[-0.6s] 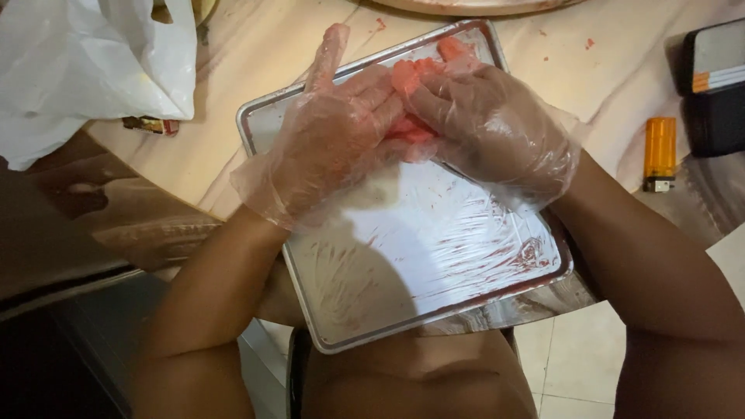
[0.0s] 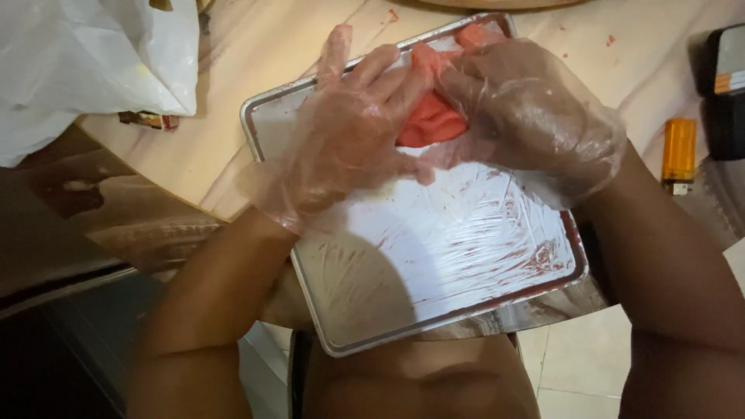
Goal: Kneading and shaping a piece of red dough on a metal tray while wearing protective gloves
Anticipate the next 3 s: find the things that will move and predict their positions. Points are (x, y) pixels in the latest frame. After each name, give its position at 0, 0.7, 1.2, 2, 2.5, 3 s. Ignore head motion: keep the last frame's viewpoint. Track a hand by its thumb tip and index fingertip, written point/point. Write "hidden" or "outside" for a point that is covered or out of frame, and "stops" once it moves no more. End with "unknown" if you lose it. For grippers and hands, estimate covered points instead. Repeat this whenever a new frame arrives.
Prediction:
red dough: (428, 107) (426, 108) (427, 111) (376, 78) (374, 100) (431, 125)
left hand: (443, 182)/(423, 60) (421, 156)/(402, 142) (412, 152)/(392, 132) (344, 87)/(353, 93) (356, 85)/(367, 69) (383, 71)/(401, 65)
right hand: (416, 166)/(425, 66) (489, 112)/(472, 49) (444, 65)/(518, 105) (351, 156)/(368, 120) (401, 144)/(374, 126) (441, 93)/(474, 60)

